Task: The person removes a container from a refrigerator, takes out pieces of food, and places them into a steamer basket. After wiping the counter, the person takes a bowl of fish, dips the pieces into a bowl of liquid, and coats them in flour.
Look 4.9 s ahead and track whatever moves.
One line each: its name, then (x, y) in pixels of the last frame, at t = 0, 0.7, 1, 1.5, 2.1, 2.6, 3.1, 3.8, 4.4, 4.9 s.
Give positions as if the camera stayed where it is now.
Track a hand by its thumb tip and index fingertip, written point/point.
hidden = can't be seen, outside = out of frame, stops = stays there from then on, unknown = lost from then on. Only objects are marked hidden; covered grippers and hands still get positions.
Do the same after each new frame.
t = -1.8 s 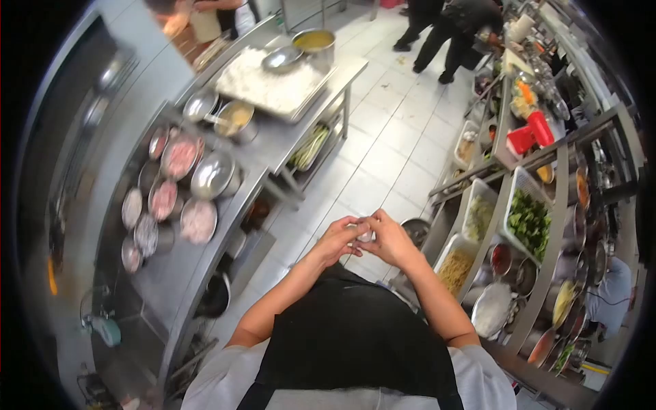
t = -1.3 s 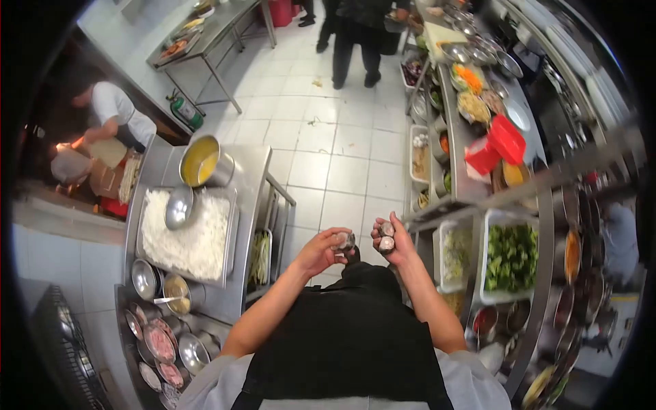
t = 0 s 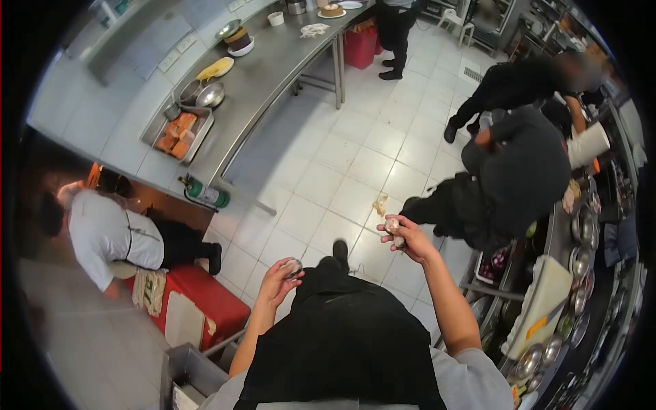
pair of dark-wrapped dumplings: (293, 268) (349, 149) (356, 162) (363, 151) (371, 66) (387, 40) (428, 33) (446, 65) (458, 86) (464, 72)
pair of dark-wrapped dumplings: (395, 232) (397, 190) (387, 199) hidden hidden hidden hidden hidden hidden hidden
yellowish food scrap: (380, 204) (380, 204) (380, 204) (391, 187) hidden hidden hidden (474, 129) (452, 164) (483, 119)
left hand: (292, 268)/(294, 261) (351, 152)/(352, 153) (359, 166)/(359, 167) (364, 154)/(365, 157) (371, 69)/(372, 69) (389, 40)/(390, 43) (431, 33)/(432, 36) (447, 68)/(445, 71) (457, 86)/(456, 89) (465, 74)/(463, 77)
right hand: (394, 228)/(388, 218) (392, 190)/(396, 190) (386, 200)/(391, 198) (396, 191)/(397, 193) (501, 109)/(505, 112) (420, 117)/(419, 122) (384, 106)/(386, 108) (438, 112)/(436, 116) (443, 173)/(440, 176) (469, 136)/(470, 136)

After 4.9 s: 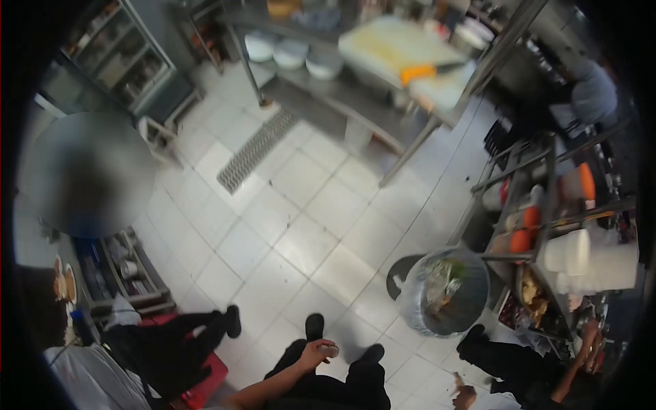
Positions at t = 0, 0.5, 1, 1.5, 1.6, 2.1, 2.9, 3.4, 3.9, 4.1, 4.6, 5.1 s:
pair of dark-wrapped dumplings: (330, 350) (257, 227) (197, 92) (235, 17) (241, 11) outside outside outside outside hidden hidden hidden
pair of dark-wrapped dumplings: hidden hidden (348, 111) (297, 16) (298, 2) outside outside outside outside hidden hidden hidden
small bamboo steamer basket: hidden (286, 6) (286, 6) (286, 6) (286, 6) (286, 6) (286, 6) (286, 3) outside outside outside outside
left hand: (335, 350)/(335, 346) (262, 228)/(266, 220) (196, 100)/(203, 90) (237, 19)/(241, 17) (243, 12)/(246, 11) (276, 2)/outside (273, 2)/outside (271, 1)/outside (247, 14)/(250, 7) (247, 16)/(250, 8) outside outside/(240, 1)
right hand: (458, 390)/(456, 386) (468, 307)/(461, 311) (343, 100)/(343, 103) (295, 19)/(302, 18) (294, 8)/(301, 6) (287, 1)/outside (287, 4)/outside (284, 11)/(289, 3) outside outside outside (312, 21)/(324, 16)

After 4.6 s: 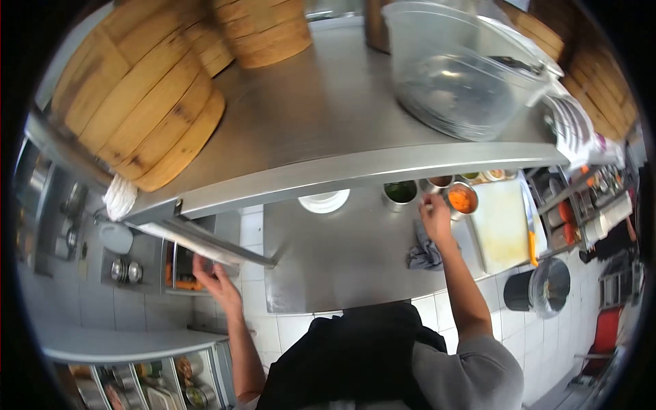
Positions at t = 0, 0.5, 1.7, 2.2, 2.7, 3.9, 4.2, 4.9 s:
gray cloth: (425, 249) (442, 249) (444, 246) stops
white paper order ticket: hidden hidden hidden hidden hidden (574, 175) (578, 194) (576, 103)
left hand: (216, 265)/(200, 254) (306, 283)/(302, 287) (345, 150)/(341, 147) (351, 149)/(347, 145) (405, 168)/(402, 158) (467, 304)/(465, 297) (443, 289)/(442, 276) (449, 269)/(448, 254)
right hand: (421, 206)/(424, 198) (430, 257)/(434, 242) (434, 254)/(438, 242) (434, 255)/(439, 243) (437, 252)/(441, 240) (579, 178)/(572, 166) (582, 202)/(578, 184) (585, 98)/(578, 80)

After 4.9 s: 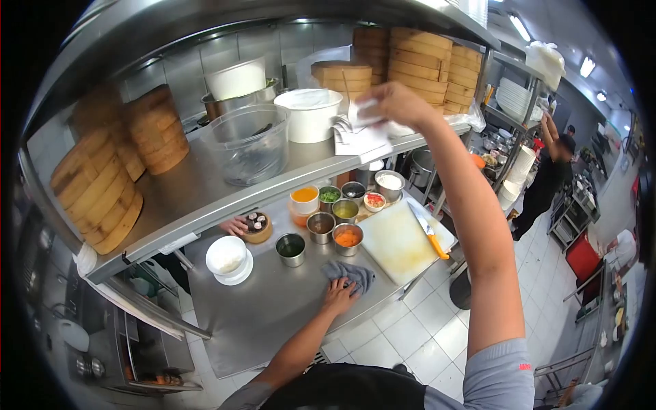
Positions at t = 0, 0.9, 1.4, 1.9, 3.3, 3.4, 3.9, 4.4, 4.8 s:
left hand: (357, 295)/(353, 284) (358, 285)/(351, 282) (360, 263)/(351, 257) (503, 268)/(504, 256) (545, 240)/(542, 239) (554, 229)/(551, 230) (552, 219)/(549, 220) (553, 190)/(551, 190) (563, 183)/(561, 183)
right hand: (365, 104)/(364, 94) (458, 166)/(450, 144) (535, 356)/(533, 355) (553, 312)/(553, 312) (566, 302)/(565, 303) (566, 300)/(565, 302) (578, 238)/(577, 239) (574, 203)/(577, 202) (575, 200)/(578, 200)

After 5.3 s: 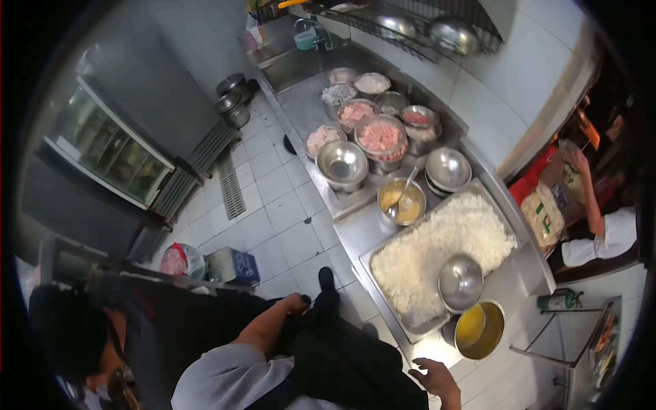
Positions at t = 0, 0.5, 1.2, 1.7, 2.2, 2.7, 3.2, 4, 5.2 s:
steel mixing bowl: (341, 162) (341, 162) (311, 112) (280, 97) (295, 112) (301, 118) (301, 115) (301, 119) (303, 121)
pale fish slice: hidden hidden hidden hidden (329, 134) (300, 117) (299, 115) (298, 120) (300, 121)
pale fish slice: hidden hidden hidden hidden hidden hidden (330, 128) (301, 118) (303, 120)
left hand: (307, 307)/(300, 310) (285, 188)/(285, 192) (238, 139)/(244, 145) (270, 99)/(277, 95) (286, 108)/(291, 108) (294, 110)/(305, 113) (294, 107)/(305, 111) (294, 111)/(306, 115) (296, 113)/(308, 116)
right hand: (410, 373)/(417, 362) (324, 175)/(326, 171) (299, 117)/(303, 113) (279, 120)/(288, 113) (326, 135)/(334, 131) (331, 132)/(338, 131) (328, 126)/(335, 127) (314, 133)/(321, 130) (316, 131)/(322, 134)

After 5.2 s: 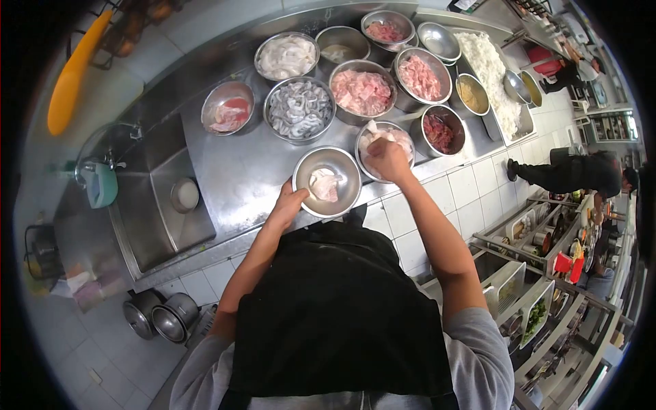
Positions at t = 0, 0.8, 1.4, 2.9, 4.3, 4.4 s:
pale fish slice: hidden (370, 168) (329, 186) (332, 181) hidden hidden
pale fish slice: hidden hidden hidden (404, 153) (352, 178) (342, 181)
left hand: (308, 192)/(305, 175) (306, 192)/(308, 175) (303, 197)/(300, 181) (305, 192)/(310, 175) (313, 191)/(320, 173) (312, 193)/(318, 175)
right hand: (369, 159)/(371, 151) (378, 161)/(376, 151) (386, 165)/(386, 142) (406, 161)/(407, 159) (357, 174)/(352, 167) (356, 175)/(353, 166)

